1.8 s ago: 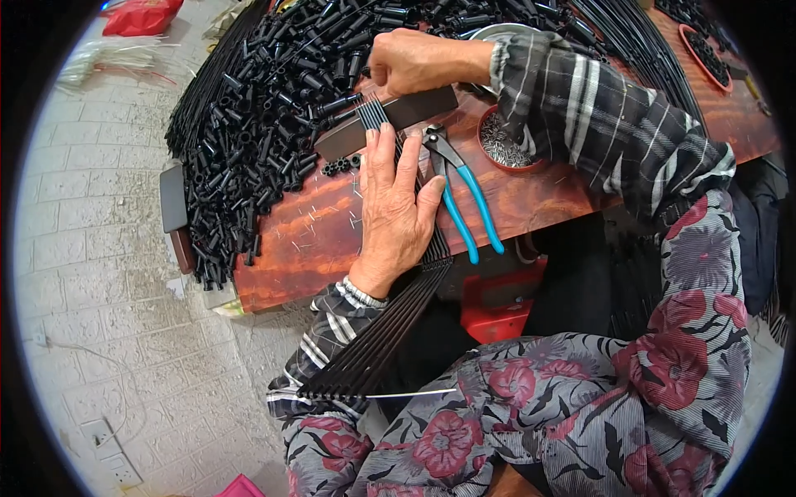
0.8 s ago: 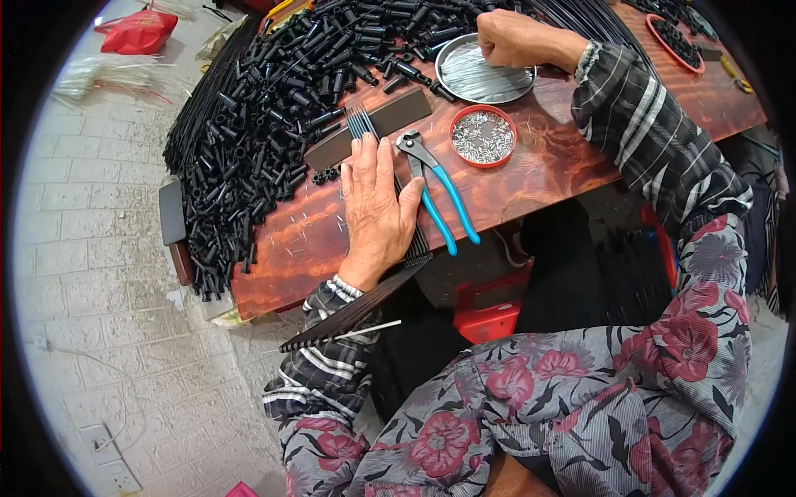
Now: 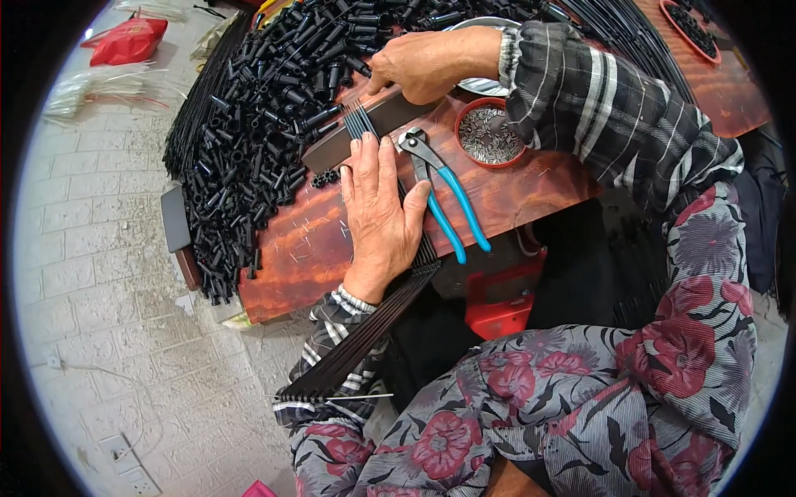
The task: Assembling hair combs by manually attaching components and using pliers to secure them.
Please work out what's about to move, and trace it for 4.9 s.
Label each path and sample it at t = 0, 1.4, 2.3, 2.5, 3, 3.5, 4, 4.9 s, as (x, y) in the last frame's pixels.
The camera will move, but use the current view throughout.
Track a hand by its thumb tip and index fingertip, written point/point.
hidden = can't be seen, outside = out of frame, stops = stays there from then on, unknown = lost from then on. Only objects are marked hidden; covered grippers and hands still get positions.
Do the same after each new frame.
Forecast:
bundle of black ribs: (423, 263) (425, 265) (427, 266) (428, 266) (426, 265) (425, 266) (424, 266) (374, 268)
thin metal wire: (338, 398) (358, 403) (365, 399) (367, 398) (360, 398) (354, 400) (349, 402) hidden
thin metal wire: (361, 102) (354, 106) (351, 110) (352, 109) (350, 110) (349, 112) (346, 115) (348, 109)
right hand: (427, 95)/(381, 106) (408, 95)/(366, 112) (396, 91)/(366, 107) (403, 92)/(373, 109) (406, 92)/(376, 107) (390, 100)/(369, 106) (378, 108)/(361, 112) (412, 316)/(394, 277)

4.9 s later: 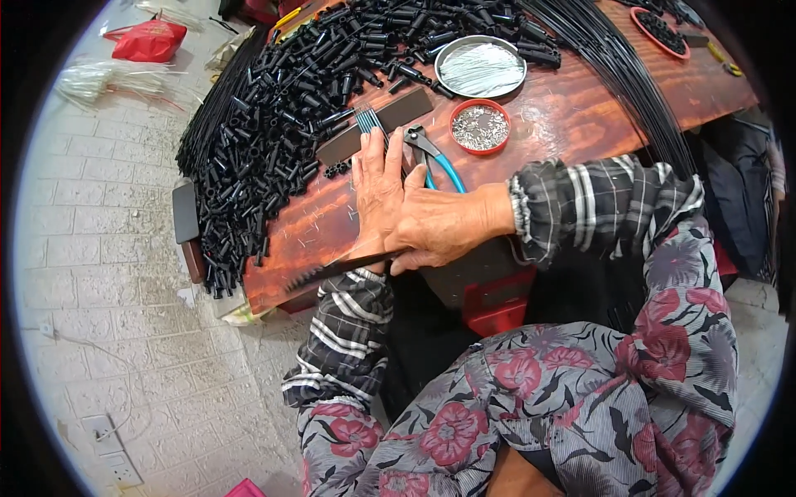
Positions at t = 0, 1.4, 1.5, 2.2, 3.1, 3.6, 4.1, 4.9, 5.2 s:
bundle of black ribs: (379, 257) (443, 212) (435, 194) (443, 238) (421, 260) (423, 272) (491, 368) stops
thin metal wire: hidden (476, 219) (471, 199) hidden hidden hidden (432, 266) (423, 274) (425, 272)
thin metal wire: (363, 114) (463, 217) (456, 200) hidden hidden hidden (421, 259) (398, 278) (400, 275)
left hand: (433, 182)/(408, 140) (308, 214)/(332, 207) (297, 222)/(317, 213) (442, 284)/(454, 267) (502, 335)/(502, 330) (244, 230)/(302, 167) (384, 341)/(393, 320) (413, 314)/(411, 303) (413, 310)/(413, 297)
right hand: (414, 298)/(398, 263) (424, 133)/(403, 130) (417, 162)/(396, 154) (432, 58)/(439, 93) (434, 311)/(432, 290) (439, 323)/(429, 304) (442, 324)/(457, 338) (429, 335)/(447, 346) (429, 336)/(446, 344)

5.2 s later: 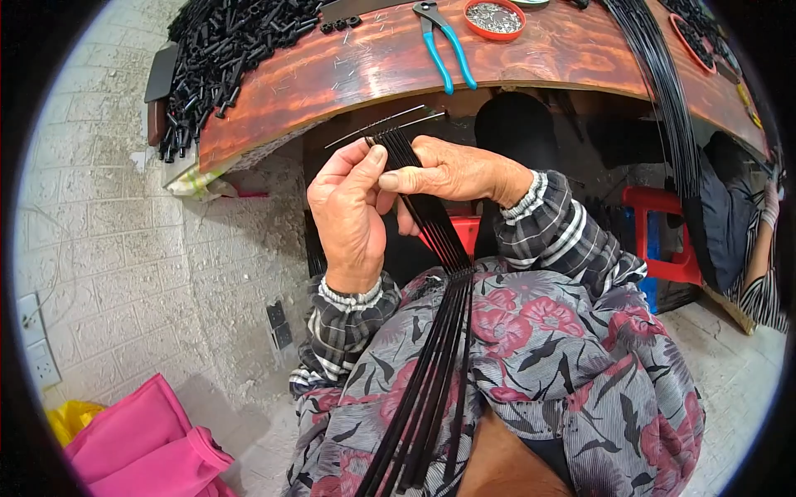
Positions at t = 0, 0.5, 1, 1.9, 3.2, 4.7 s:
thin metal wire: (403, 127) (396, 128) (408, 125) (421, 130) (413, 121) (425, 112)
thin metal wire: (376, 124) (381, 121) (401, 115) (415, 120) (405, 110) (422, 100)
small black plastic notched cap: hidden hidden hidden hidden (365, 64) (373, 108)
black plastic flanged sleeve: hidden hidden hidden hidden (352, 75) (333, 119)
left hand: (382, 159)/(384, 150) (341, 154)/(357, 138) (361, 143)/(379, 130) (207, 86)/(207, 75) (389, 79)/(382, 63) (369, 121)/(372, 97)
right hand: (392, 191)/(406, 219) (393, 189)/(403, 220) (402, 185)/(408, 214) (416, 188)/(424, 218) (407, 184)/(418, 218) (414, 171)/(420, 207)

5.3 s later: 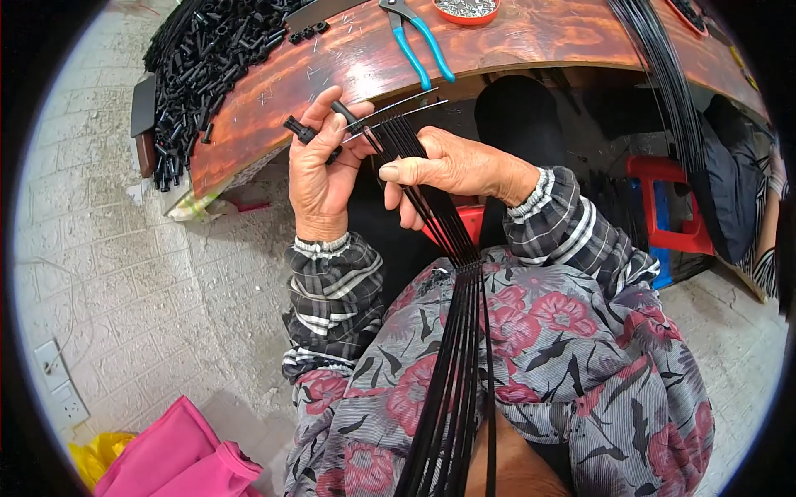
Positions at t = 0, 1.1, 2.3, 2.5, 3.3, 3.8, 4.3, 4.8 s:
bundle of black ribs: (464, 258) hidden (467, 257) (472, 256) (462, 248) (480, 253) stops
thin metal wire: (398, 117) hidden (409, 110) (411, 106) hidden hidden hidden hidden
thin metal wire: (393, 104) hidden (403, 98) (405, 94) (391, 98) (416, 93) (411, 96) (410, 98)
small black plastic notched cap: (346, 116) (340, 114) (361, 109) (364, 102) (349, 108) (367, 101) (361, 107) (361, 109)
black plastic flanged sleeve: (306, 133) (303, 130) (311, 126) (313, 135) (309, 142) (328, 139) (325, 146) (329, 149)
left hand: (345, 127)/(342, 98) (335, 125)/(333, 100) (362, 135)/(357, 93) (361, 142)/(362, 96) (350, 123)/(351, 112) (362, 121)/(364, 112) (359, 127)/(361, 119) (357, 130)/(364, 120)

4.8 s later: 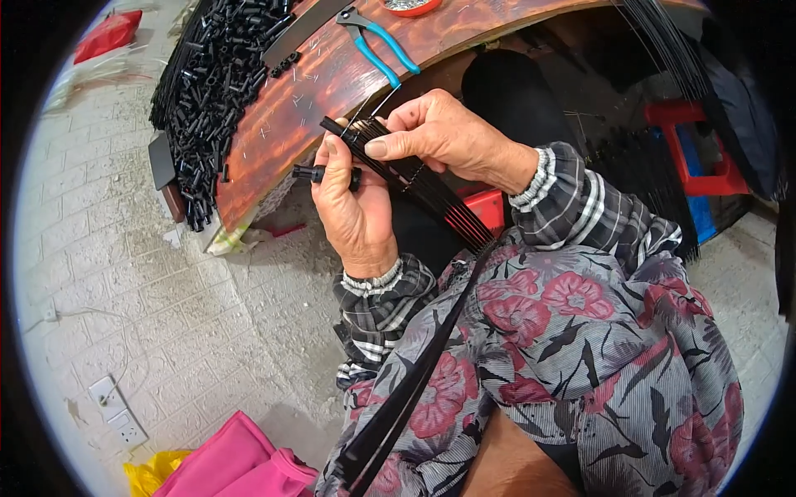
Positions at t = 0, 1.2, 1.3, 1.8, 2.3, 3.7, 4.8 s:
bundle of black ribs: (481, 241) (475, 253) (479, 252) (478, 248) (466, 254) (467, 257) (468, 262)
thin metal wire: hidden (365, 124) (371, 120) (371, 114) (365, 117) (380, 108) (379, 110)
thin metal wire: (377, 107) (352, 122) (357, 119) (359, 113) (352, 121) hidden hidden
small black plastic notched cap: (337, 130) (322, 151) (329, 144) (333, 141) (336, 138) (345, 123) (351, 135)
black plastic flanged sleeve: (318, 174) (307, 195) (314, 190) (313, 187) (316, 191) (310, 104) (317, 109)
left hand: (338, 150)/(343, 139) (325, 174)/(316, 137) (327, 172)/(317, 139) (330, 168)/(314, 137) (366, 175)/(324, 134) (326, 110)/(325, 90) (326, 122)/(331, 91)
right hand: (381, 158)/(410, 166) (375, 177)/(403, 184) (378, 175)/(409, 181) (378, 164)/(397, 168) (371, 162)/(349, 134) (389, 147)/(378, 148) (383, 152)/(377, 153)

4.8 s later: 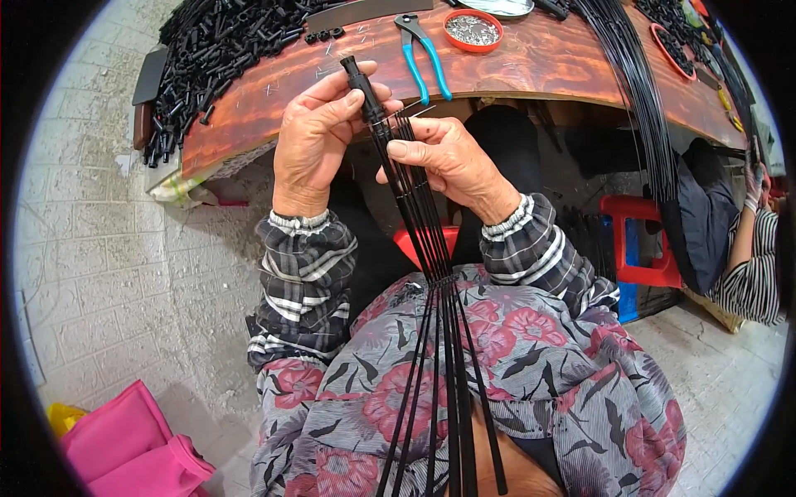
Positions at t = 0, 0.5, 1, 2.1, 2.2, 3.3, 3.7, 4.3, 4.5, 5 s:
bundle of black ribs: (440, 278) (443, 278) (442, 276) (446, 271) (447, 271) (446, 273) (447, 269) (459, 261) (457, 261) (441, 246)
left hand: (365, 101)/(379, 78) (356, 113)/(374, 74) (366, 109)/(368, 62) (388, 138)/(387, 81) (388, 138)/(387, 81) (391, 144)/(393, 82) (392, 144)/(401, 84) (379, 163)/(358, 80) (373, 160)/(336, 80) (372, 415)/(443, 191)
right hand: (403, 151)/(391, 151) (407, 153)/(394, 152) (402, 150)/(389, 149) (404, 149)/(389, 146) (403, 149)/(389, 146) (403, 155)/(387, 142) (406, 153)/(390, 145) (405, 161)/(383, 153) (400, 162)/(379, 157) (404, 141)/(386, 129)

